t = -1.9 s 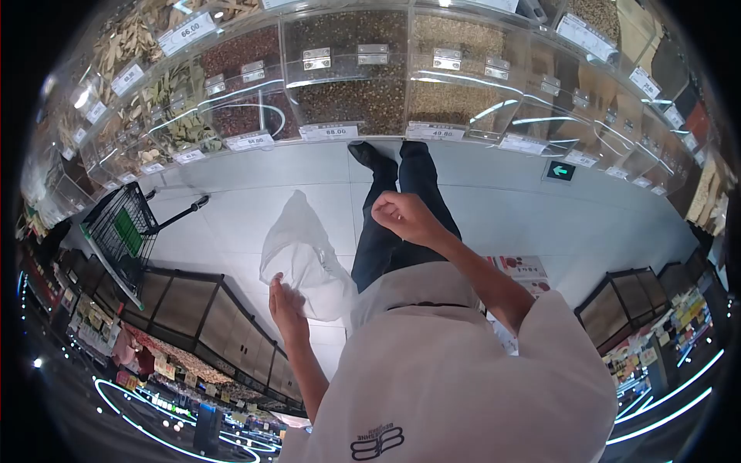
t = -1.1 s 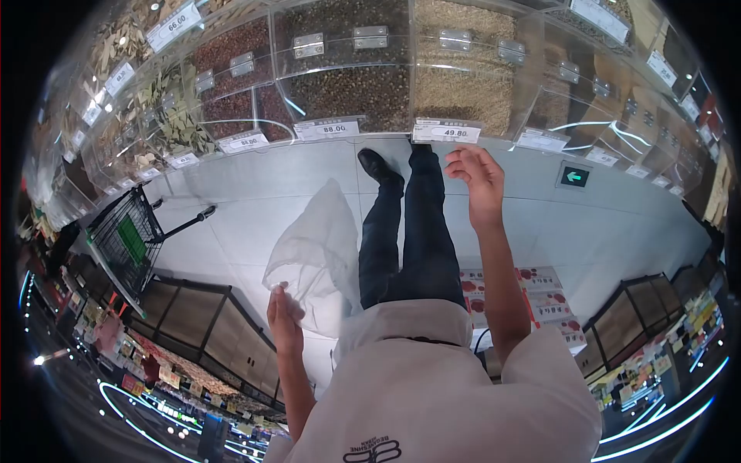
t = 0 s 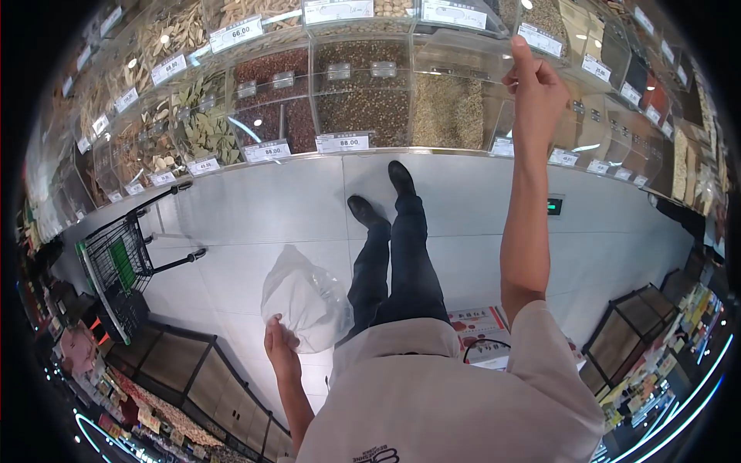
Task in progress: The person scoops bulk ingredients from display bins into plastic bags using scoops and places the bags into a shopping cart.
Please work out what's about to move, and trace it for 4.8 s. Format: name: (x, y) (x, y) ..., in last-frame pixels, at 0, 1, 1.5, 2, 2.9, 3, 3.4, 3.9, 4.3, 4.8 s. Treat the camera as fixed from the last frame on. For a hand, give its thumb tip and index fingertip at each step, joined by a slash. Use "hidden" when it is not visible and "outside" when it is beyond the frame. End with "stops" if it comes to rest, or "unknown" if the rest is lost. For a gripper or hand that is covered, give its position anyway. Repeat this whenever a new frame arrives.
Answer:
translucent plastic bag: (303, 301) (318, 277) (317, 265) (305, 266) (295, 262) (293, 264) (300, 262) (297, 278) (289, 295) (297, 300)
clear plastic scoop: hidden hidden outside outside outside outside (469, 42) (430, 155) (416, 177) (475, 17)
clear hinged lid of pale seed bin: (459, 52) (443, 118) (443, 118) (443, 118) (443, 118) (443, 118) (443, 118) (443, 118) (453, 123) (466, 46)
clear hinged lid of dark spice bin: (456, 10) (456, 10) (456, 10) outside outside outside outside stops
left hand: (272, 320)/(280, 316) (283, 302)/(290, 296) (281, 306)/(289, 297) (269, 307)/(282, 294) (267, 301)/(275, 291) (263, 304)/(272, 294) (268, 295)/(277, 286) (258, 314)/(265, 305) (252, 323)/(259, 313) (260, 328)/(266, 319)
right hand: (515, 43)/(512, 79) (453, 158)/(451, 157) (473, 35)/(470, 23) (479, 18)/outside outside outside (540, 63)/(517, 37) (452, 188)/(458, 180) (444, 204)/(449, 188) (506, 24)/(498, 12)

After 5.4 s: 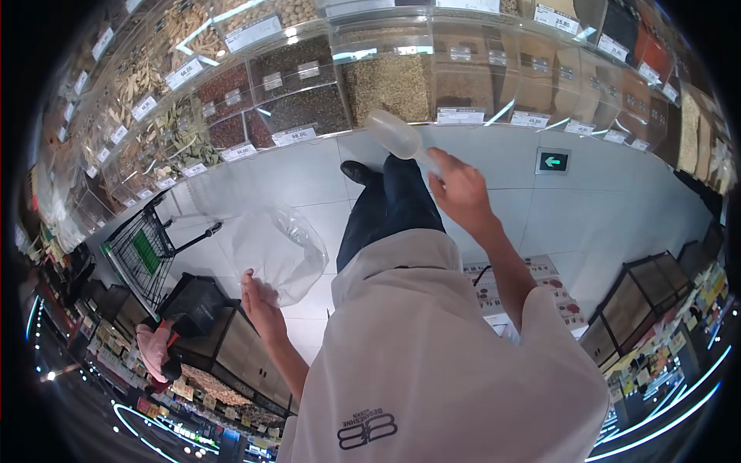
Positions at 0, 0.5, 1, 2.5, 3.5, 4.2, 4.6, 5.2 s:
translucent plastic bag: (278, 255) (289, 218) (301, 209) (315, 203) (290, 216) (292, 215) (297, 214) (296, 209)
clear plastic scoop: (401, 139) (415, 125) (403, 135) (424, 139) (403, 96) (400, 100) (429, 99) (426, 126)
left hand: (246, 279)/(252, 270) (250, 245)/(256, 239) (253, 225)/(258, 223) (280, 215)/(287, 217) (254, 235)/(263, 235) (255, 233)/(263, 233) (260, 231)/(267, 232) (258, 226)/(268, 226)
right hand: (433, 174)/(434, 151) (433, 165)/(438, 142) (417, 176)/(426, 153) (435, 184)/(447, 159) (403, 130)/(414, 112) (405, 140)/(416, 120) (448, 143)/(456, 118) (499, 163)/(493, 121)

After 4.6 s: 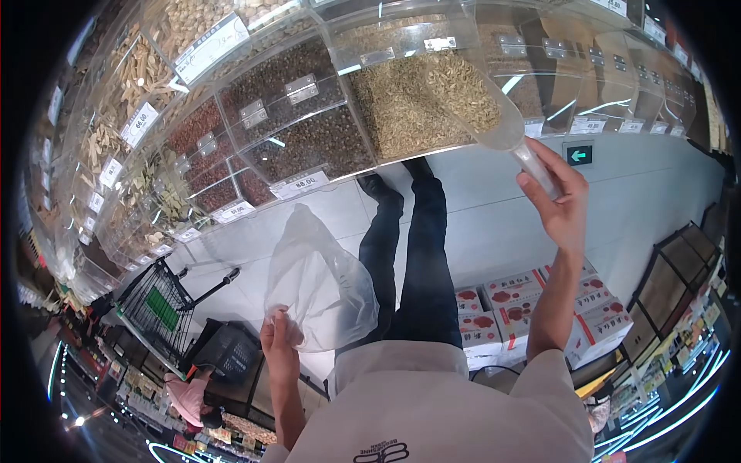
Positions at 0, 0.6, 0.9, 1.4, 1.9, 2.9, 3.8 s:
translucent plastic bag: (321, 284) (319, 279) (314, 282) (261, 332) hidden (145, 262) (136, 228)
clear plastic scoop: (486, 113) (554, 199) (591, 288) (546, 168) hidden (250, 145) (253, 208)
left hand: (277, 312)/(286, 310) (274, 309)/(285, 306) (263, 322)/(275, 320) (200, 390)/(200, 371) unknown
right hand: (520, 176)/(526, 139) (650, 247)/(646, 176) (680, 264)/(696, 201) (681, 228)/(661, 120) unknown

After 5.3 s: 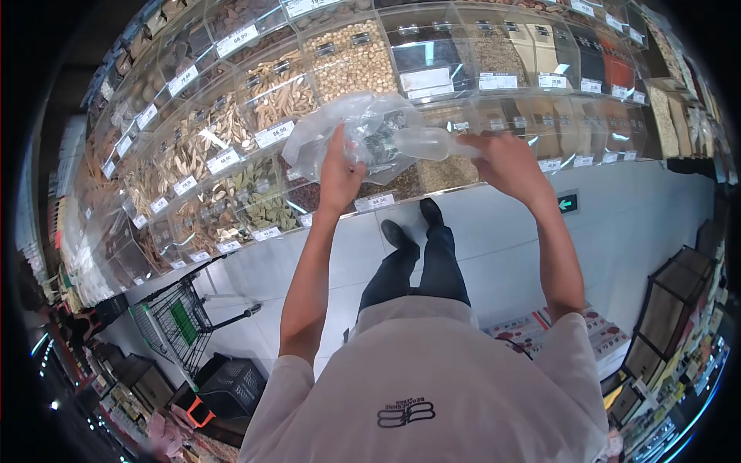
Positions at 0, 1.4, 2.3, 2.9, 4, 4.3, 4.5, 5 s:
translucent plastic bag: (357, 137) (372, 130) (359, 136) (350, 138) (366, 141) stops
clear plastic scoop: (428, 144) (458, 165) (434, 150) (458, 153) (446, 163) (455, 168) (458, 168) (473, 170)
left hand: (360, 166)/(341, 123) (375, 165)/(359, 123) (374, 170)/(359, 130) (342, 167)/(343, 138) (369, 175)/(371, 144) (373, 172)/(366, 140) (372, 172)/(365, 140) (363, 171)/(360, 136)
right hand: (483, 160)/(465, 138) (471, 200)/(475, 180) (471, 180)/(466, 156) (494, 189)/(491, 163) (459, 189)/(461, 171) (472, 198)/(475, 180) (474, 200)/(477, 181) (493, 204)/(496, 184)

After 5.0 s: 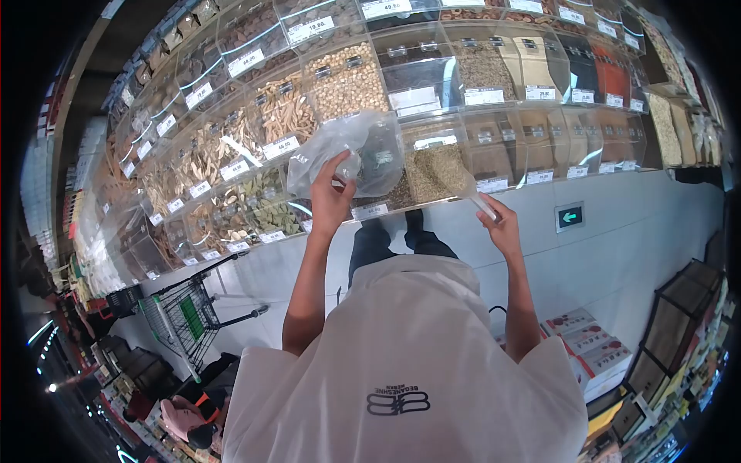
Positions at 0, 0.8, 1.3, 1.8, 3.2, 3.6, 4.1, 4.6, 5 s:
clear plastic scoop: (459, 182) (415, 154) (451, 177) (446, 177) (383, 157) (464, 182) (445, 179) (448, 178) (454, 178)
right hand: (478, 214)/(481, 195) (452, 184)/(444, 161) (459, 203)/(457, 186) (458, 204)/(460, 187) (419, 181)/(404, 158) (488, 209)/(483, 191) (451, 196)/(453, 180) (463, 207)/(466, 190) (471, 211)/(473, 192)

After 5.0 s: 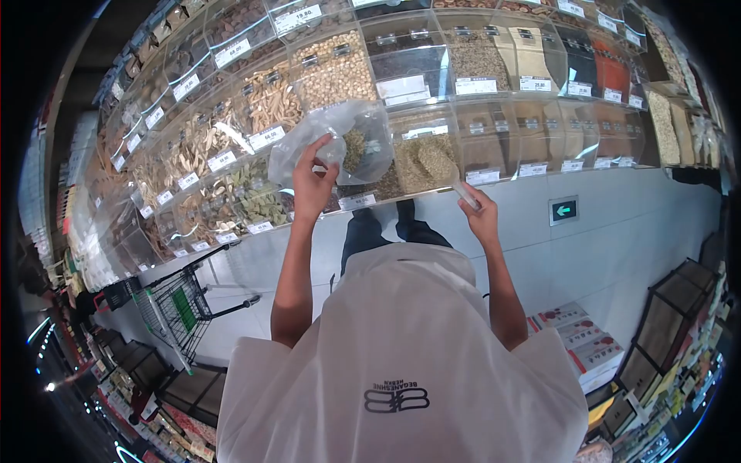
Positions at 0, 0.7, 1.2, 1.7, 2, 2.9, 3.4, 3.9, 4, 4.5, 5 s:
clear plastic scoop: (443, 169) (357, 144) (443, 170) (433, 173) (434, 164) (368, 140) (384, 150) (448, 174) (449, 169) (428, 161) (427, 163)
right hand: (460, 202)/(463, 184) (389, 164)/(370, 146) (479, 198)/(469, 175) (438, 188)/(440, 172) (446, 192)/(449, 175) (407, 176)/(396, 153) (423, 178)/(408, 156) (476, 201)/(469, 179) (469, 196)/(467, 177) (438, 182)/(437, 165) (444, 187)/(446, 170)

